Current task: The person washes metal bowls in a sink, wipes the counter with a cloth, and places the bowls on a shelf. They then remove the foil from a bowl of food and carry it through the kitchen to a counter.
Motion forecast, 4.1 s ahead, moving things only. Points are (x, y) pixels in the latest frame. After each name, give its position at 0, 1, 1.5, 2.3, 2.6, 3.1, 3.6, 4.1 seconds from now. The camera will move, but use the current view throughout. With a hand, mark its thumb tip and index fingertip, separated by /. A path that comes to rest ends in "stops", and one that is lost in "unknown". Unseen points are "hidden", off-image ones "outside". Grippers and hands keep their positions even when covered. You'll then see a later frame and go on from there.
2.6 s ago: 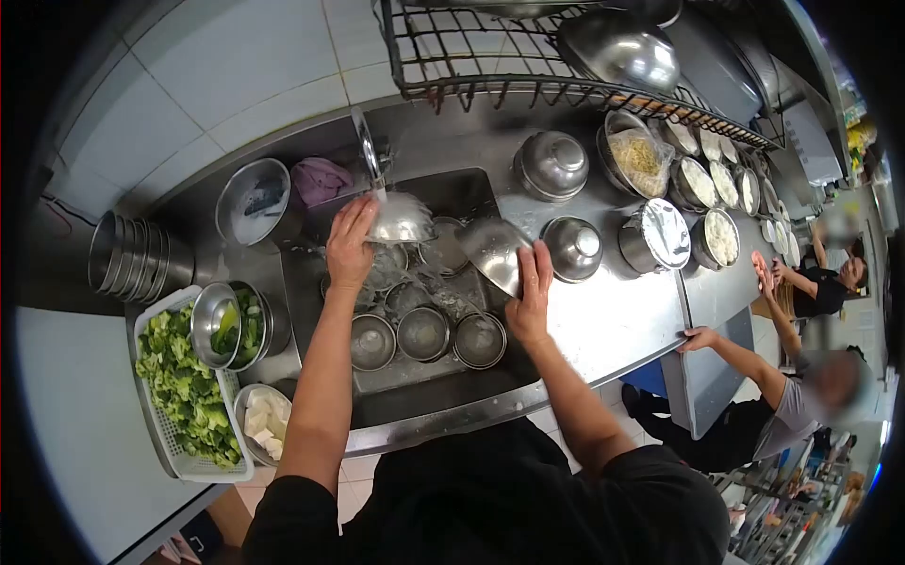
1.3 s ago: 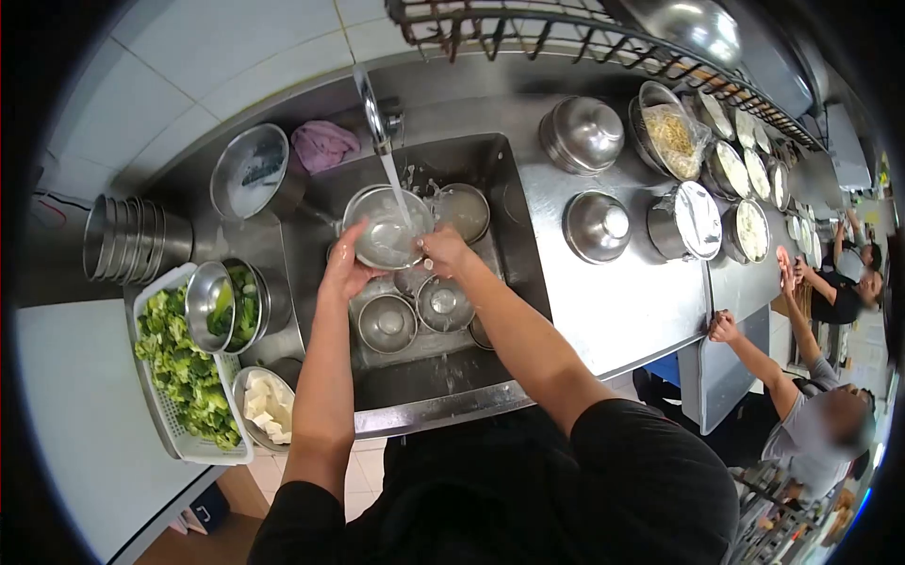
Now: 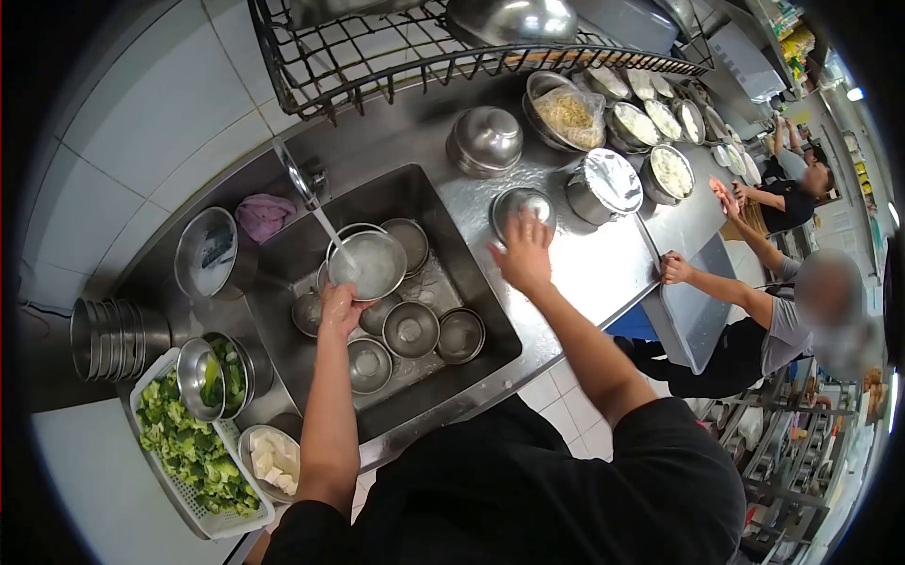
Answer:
metal bowl: (368, 264) (350, 286) (526, 213) (535, 221) stops
metal bowl: (410, 329) (410, 329) (416, 331) (333, 266) (380, 251) (483, 137) (490, 138) (490, 138)
metal bowl: hidden hidden hidden hidden hidden (401, 242) (383, 238) (354, 290)
left hand: (357, 291)/(348, 260) (343, 289)/(347, 283) (393, 339)/(391, 332) (304, 283)/(304, 289) (335, 276)/(335, 271) (374, 238)/(370, 246) (369, 245)/(358, 225) (348, 322)/(327, 293)
right hand: (492, 249)/(510, 208) (364, 296)/(367, 273) (520, 245)/(505, 216) (363, 282)/(361, 242) (402, 266)/(378, 232) (491, 166)/(484, 132) (457, 322)/(459, 317) (437, 273)/(444, 233)

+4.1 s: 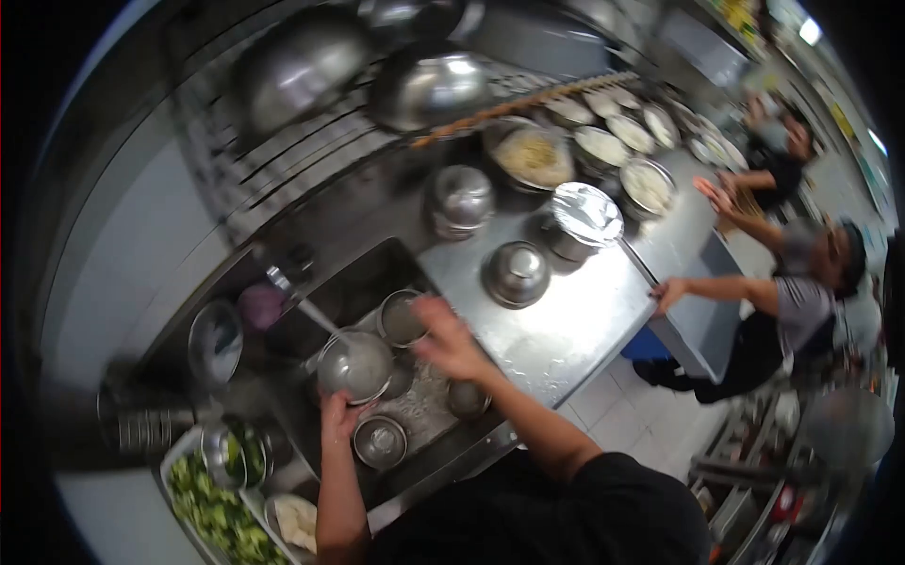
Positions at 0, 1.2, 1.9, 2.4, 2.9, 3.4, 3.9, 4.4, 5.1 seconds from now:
metal bowl: (353, 366) (341, 364) (326, 361) (345, 327) (448, 202) (448, 202) (448, 202) hidden hidden
metal bowl: hidden hidden hidden (349, 351) (349, 338) (401, 320) (376, 260) (457, 197) (457, 197)
metal bowl: hidden hidden hidden hidden hidden (335, 320) (368, 363) (391, 364) (518, 271)
metal bowl: (379, 442) (379, 442) (379, 442) (379, 442) (379, 442) (379, 442) (379, 442) (379, 442) (386, 364)
left hand: (351, 396)/(330, 371) (344, 386)/(324, 378) (291, 376)/(314, 365) (340, 370)/(333, 357) (345, 370)/(327, 346) (309, 352)/(303, 322) (354, 342)/(356, 337) (370, 377)/(365, 372) (369, 382)/(351, 359)
right hand: (419, 345)/(420, 307) (825, 344)/(834, 258) (344, 348)/(347, 336) (376, 319)/(340, 300) (366, 329)/(386, 307) (427, 333)/(405, 301) (393, 264)/(369, 237) (405, 353)/(406, 330) (514, 304)/(501, 258)

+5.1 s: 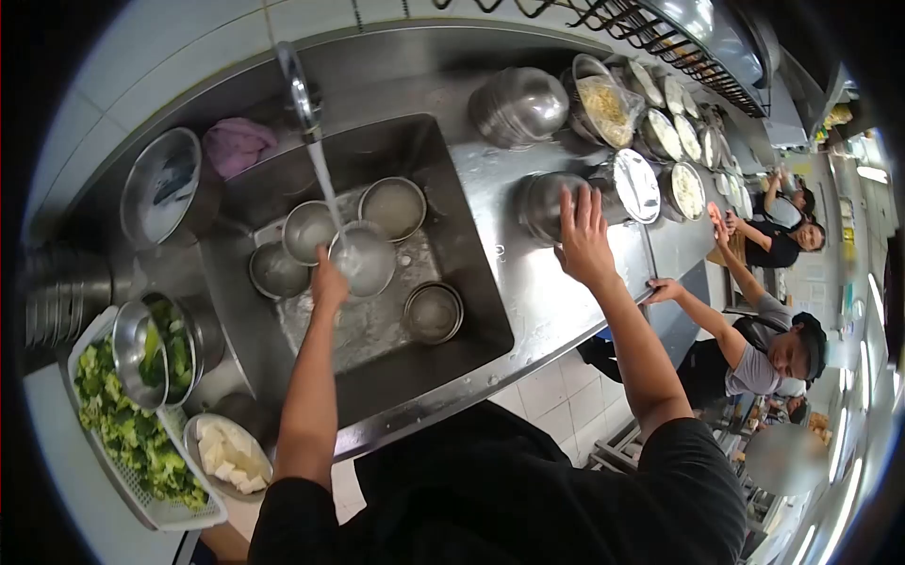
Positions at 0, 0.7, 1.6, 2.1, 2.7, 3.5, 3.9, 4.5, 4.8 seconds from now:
metal bowl: (362, 258) (453, 116) (523, 104) stops
metal bowl: (310, 232) (310, 232) (321, 239) (345, 227) (330, 265) (349, 279) (348, 213) (342, 228) (315, 215)
left hand: (334, 275)/(320, 242) (334, 208)/(336, 201) (316, 268)/(295, 244) (294, 217)/(282, 204) (310, 272)/(304, 258) (319, 280)/(313, 278) (326, 230)/(330, 220) (335, 257)/(293, 217) (275, 219)/(284, 223)
right hand: (554, 242)/(568, 189) (482, 130)/(477, 93) (348, 245)/(341, 234) (394, 219)/(360, 181) (349, 230)/(355, 242) (366, 286)/(361, 275) (395, 210)/(389, 165) (363, 219)/(380, 210) (357, 213)/(360, 209)

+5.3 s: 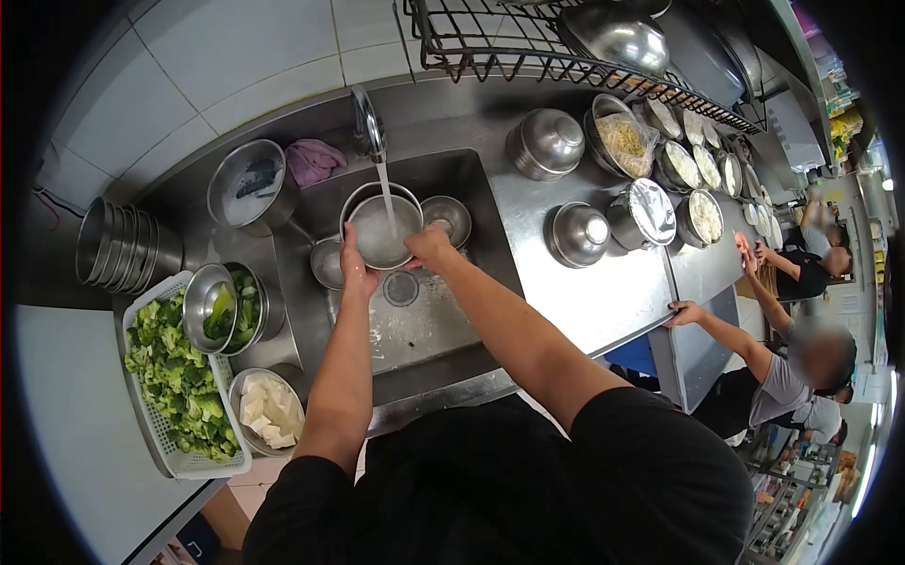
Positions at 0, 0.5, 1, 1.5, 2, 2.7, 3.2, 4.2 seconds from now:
metal bowl: (385, 230) (382, 225) (379, 237) (393, 213) (582, 232) stops
metal bowl: hidden hidden (363, 224) (371, 249) (396, 236) (455, 223) (550, 140) (550, 140)
metal bowl: hidden hidden hidden hidden hidden (391, 215) (388, 245) (590, 176)
metal bowl: hidden hidden hidden hidden (447, 219) (447, 219) (447, 219) (404, 221)
left hand: (346, 223)/(363, 225) (352, 221)/(345, 219) (343, 237)/(342, 237) (353, 251)/(350, 248) (373, 239)/(369, 228) (383, 230)/(392, 202) (362, 260)/(352, 254) (393, 240)/(378, 228)
right hand: (407, 245)/(407, 243) (403, 238)/(403, 236) (397, 257)/(395, 247) (420, 235)/(421, 211) (547, 254)/(569, 228) (495, 232)/(479, 196) (408, 252)/(416, 257) (359, 241)/(352, 229)

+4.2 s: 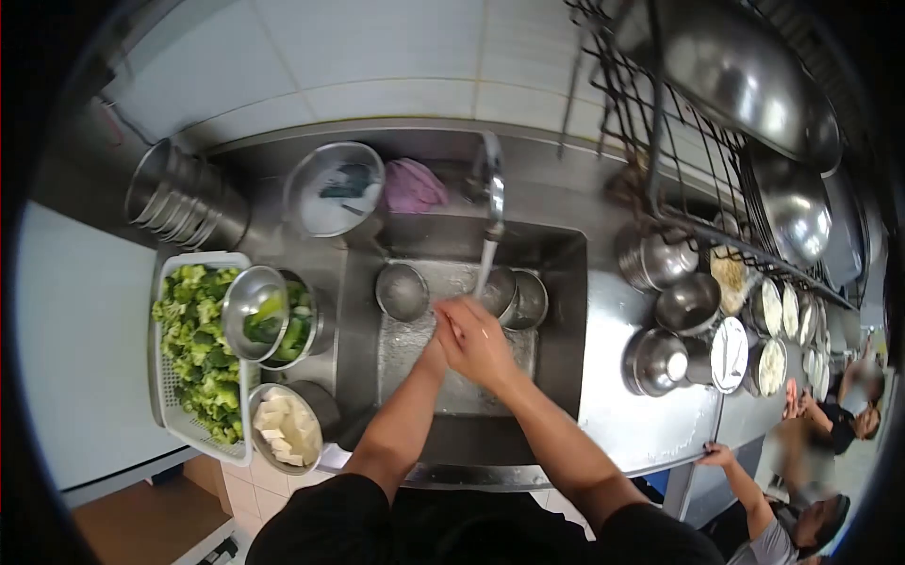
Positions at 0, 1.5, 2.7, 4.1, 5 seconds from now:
blue and green sponge: (346, 181) (448, 313) (462, 316) (521, 371) (470, 302)
metal bowl: (491, 292) (467, 331) (494, 379) hidden hidden
metal bowl: hidden (510, 295) (455, 319) (497, 390) (497, 390)
metal bowl: hidden hidden (509, 305) (506, 315) (476, 316)
left hand: (472, 305)/(460, 286) (438, 320)/(447, 302) (436, 324)/(437, 305) (487, 319)/(483, 318) (448, 308)/(451, 294)
right hand: (442, 323)/(438, 307) (458, 311)/(449, 305) (468, 327)/(463, 320) (524, 374)/(518, 365) (477, 306)/(469, 297)

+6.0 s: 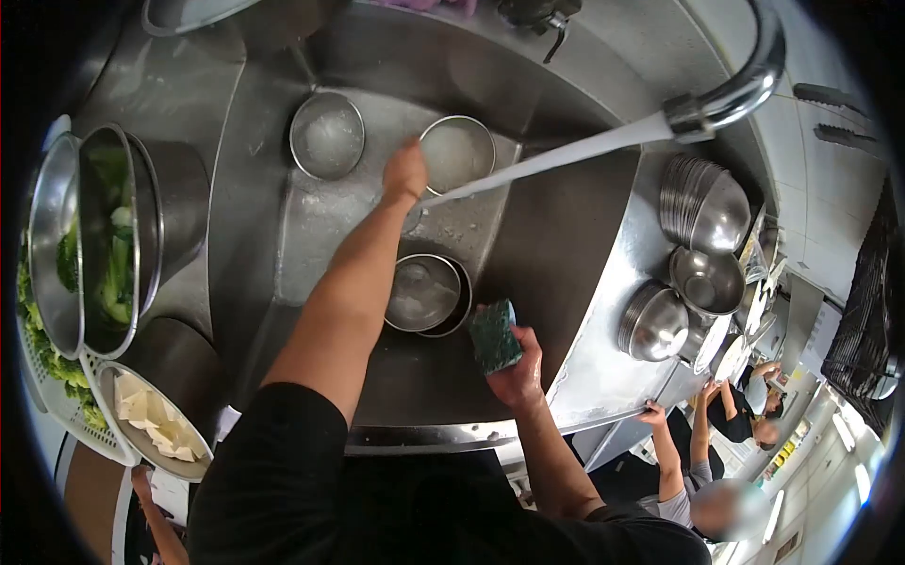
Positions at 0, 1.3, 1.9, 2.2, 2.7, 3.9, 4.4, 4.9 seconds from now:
blue and green sponge: (495, 336) hidden (530, 204) (449, 355) (481, 170) outside stops
metal bowl: (455, 155) (438, 187) (461, 227) (465, 271) (437, 307) (437, 307) (463, 309) (494, 192)
metal bowl: (327, 136) (327, 136) (327, 136) (327, 136) (430, 180) (495, 239) (693, 209) (746, 243)
left hand: (428, 153)/(417, 148) (399, 182)/(404, 149) (442, 228)/(447, 219) (431, 234)/(408, 231) (401, 181)/(397, 157) (446, 200)/(444, 216) (456, 304)/(462, 292) (435, 184)/(430, 175)
right hand: (516, 325)/(489, 308) (419, 221)/(418, 212) (544, 204)/(506, 174) (465, 336)/(423, 329) (469, 174)/(496, 167) (525, 233)/(530, 206) (682, 252)/(735, 210) (557, 237)/(535, 219)

